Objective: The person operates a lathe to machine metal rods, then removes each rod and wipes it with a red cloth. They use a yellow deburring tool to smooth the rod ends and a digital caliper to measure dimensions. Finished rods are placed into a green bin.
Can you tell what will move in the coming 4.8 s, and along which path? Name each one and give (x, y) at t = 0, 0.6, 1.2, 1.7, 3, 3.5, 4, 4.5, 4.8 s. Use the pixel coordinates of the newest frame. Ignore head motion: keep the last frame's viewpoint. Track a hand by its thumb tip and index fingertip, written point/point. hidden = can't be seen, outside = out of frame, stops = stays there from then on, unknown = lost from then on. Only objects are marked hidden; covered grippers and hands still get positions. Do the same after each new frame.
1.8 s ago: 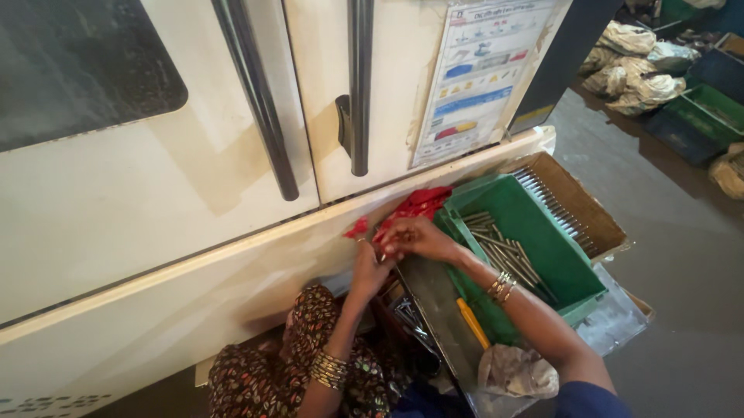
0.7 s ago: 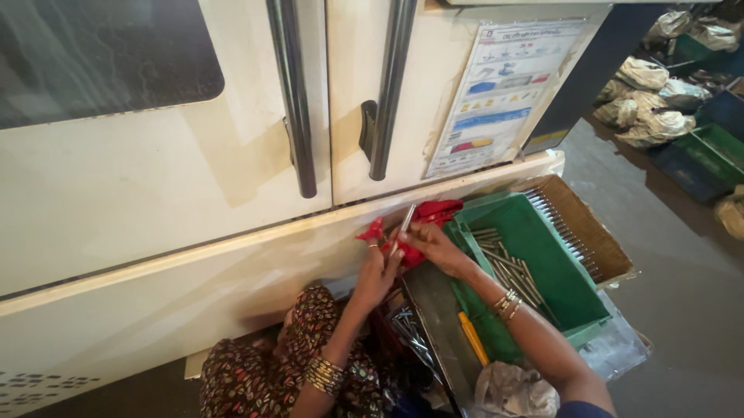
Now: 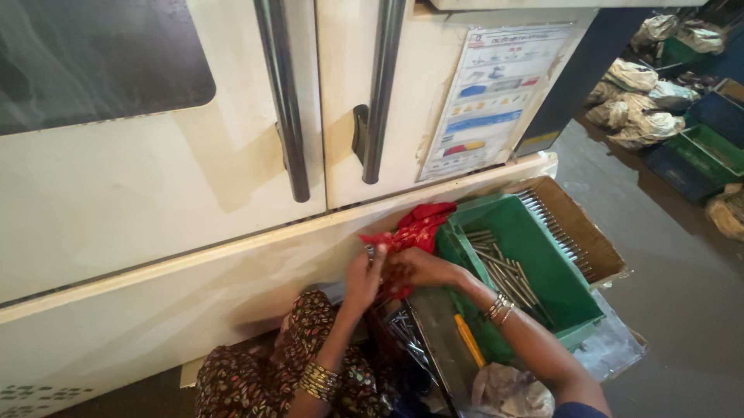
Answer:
machined metal rod: (371, 253) (340, 245) (253, 173) (329, 344) (334, 376) (344, 342) (341, 317) (284, 350) (277, 358)
red cloth: (416, 230) (398, 240) (395, 233) (410, 237) stops
digital caliper: hidden hidden hidden hidden (577, 362) (657, 373) (530, 295) (329, 322) (330, 323)
left hand: (380, 247)/(383, 246) (349, 235)/(357, 244) (258, 143)/(247, 118) (338, 307)/(343, 310) (341, 345)/(345, 354) (335, 324)/(356, 348) (314, 319)/(339, 299) (266, 356)/(275, 305) (257, 364)/(280, 317)
right hand: (398, 283)/(384, 275) (405, 236)/(401, 219) (405, 241)/(408, 216) (618, 344)/(632, 345) (583, 345)/(596, 366) (688, 389)/(654, 352) (535, 311)/(551, 290) (333, 349)/(336, 304) (332, 349)/(337, 301)

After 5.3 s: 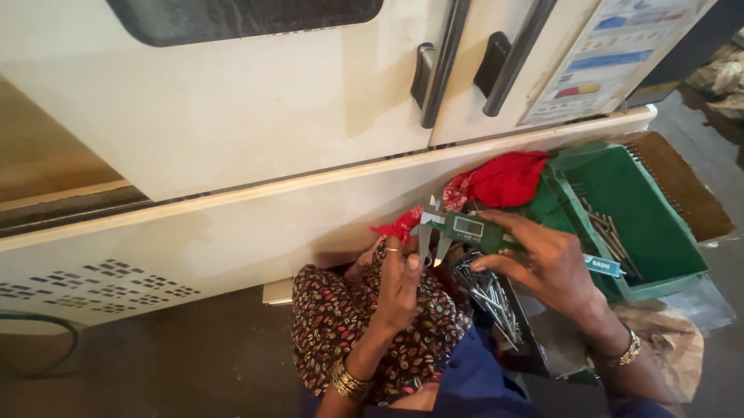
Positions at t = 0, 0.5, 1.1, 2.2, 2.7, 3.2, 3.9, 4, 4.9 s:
machined metal rod: (425, 261) (434, 262) (435, 262) (428, 272) (427, 276) (428, 273) (429, 270) (428, 270) (422, 278)
left hand: (414, 257)/(418, 228) (422, 259)/(427, 235) (422, 257)/(422, 232) (419, 263)/(415, 228) (416, 268)/(412, 227) (418, 266)/(413, 227) (418, 261)/(415, 228) (418, 263)/(417, 227) (412, 273)/(403, 230)
right hand: (479, 267)/(486, 215) (486, 268)/(492, 213) (487, 254)/(492, 208) (486, 275)/(494, 217) (486, 278)/(495, 221) (485, 277)/(494, 219) (484, 270)/(488, 218) (484, 272)/(489, 215) (482, 279)/(492, 220)

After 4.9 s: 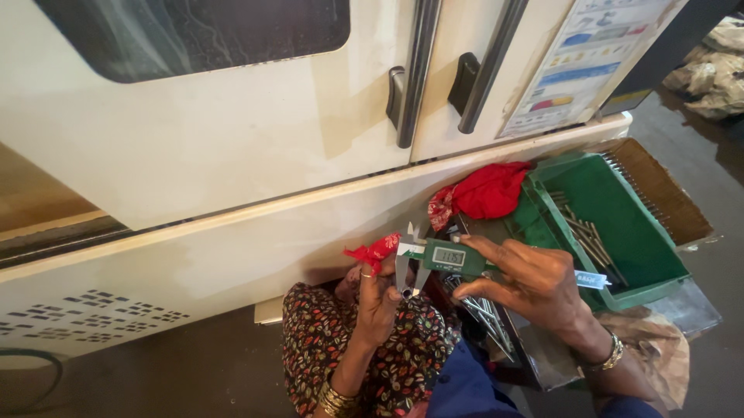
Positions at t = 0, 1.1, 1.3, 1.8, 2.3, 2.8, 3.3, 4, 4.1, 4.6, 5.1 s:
machined metal rod: (407, 294) (451, 256) (459, 252) (455, 250) (542, 247) (663, 246) (652, 246) hidden hidden hidden hidden
digital caliper: (456, 258) outside (665, 318) (669, 316) hidden hidden hidden hidden hidden (647, 316) (647, 316)
beige rag: (653, 355) (653, 355) (653, 355) (653, 355) (653, 355) (653, 355) (653, 355) (637, 350) (616, 359) (575, 356) (560, 288)
left hand: (396, 290)/(387, 246) (447, 248)/(447, 235) (456, 246)/(456, 234) (461, 248)/(461, 242) (523, 260)/(511, 233) (438, 241)/(424, 222) (432, 244)/(420, 225) (443, 249)/(438, 234) (440, 251)/(436, 235) (411, 246)/(412, 240) (434, 267)/(429, 249)
right hand: (462, 295)/(469, 236) outside/(738, 326) (675, 316)/(671, 315) (699, 304)/(702, 302) (540, 252)/(537, 247) (673, 229)/(696, 233) (661, 236)/(654, 221) (594, 366)/(617, 335) (583, 366)/(588, 340) (551, 365)/(539, 336) (527, 317)/(515, 277)

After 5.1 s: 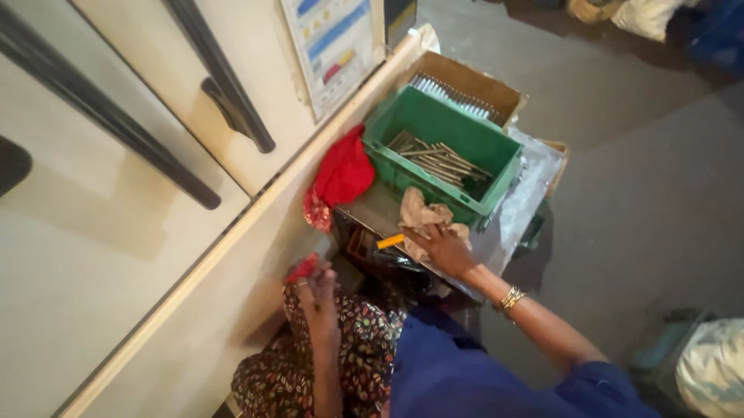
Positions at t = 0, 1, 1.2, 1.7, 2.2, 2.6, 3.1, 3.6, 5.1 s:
beige rag: (430, 226) (400, 229) (399, 227) (397, 227) (400, 226) (403, 223) (388, 236) (403, 236) hidden
sliding lathe door with window: (64, 203) (64, 203) (59, 199) (53, 197) (65, 196) (4, 233) outside outside outside
left hand: (327, 277)/(315, 261) (146, 90)/(50, 97) (132, 80)/(78, 68) (107, 77)/(44, 72) (123, 79)/(55, 78) (51, 106)/outside outside outside outside
right hand: (434, 253)/(404, 228) (386, 243)/(383, 216) (390, 235)/(385, 212) (393, 231)/(386, 213) (397, 234)/(390, 217) (396, 231)/(389, 212) (370, 239)/(380, 210) (311, 254)/(311, 236) outside

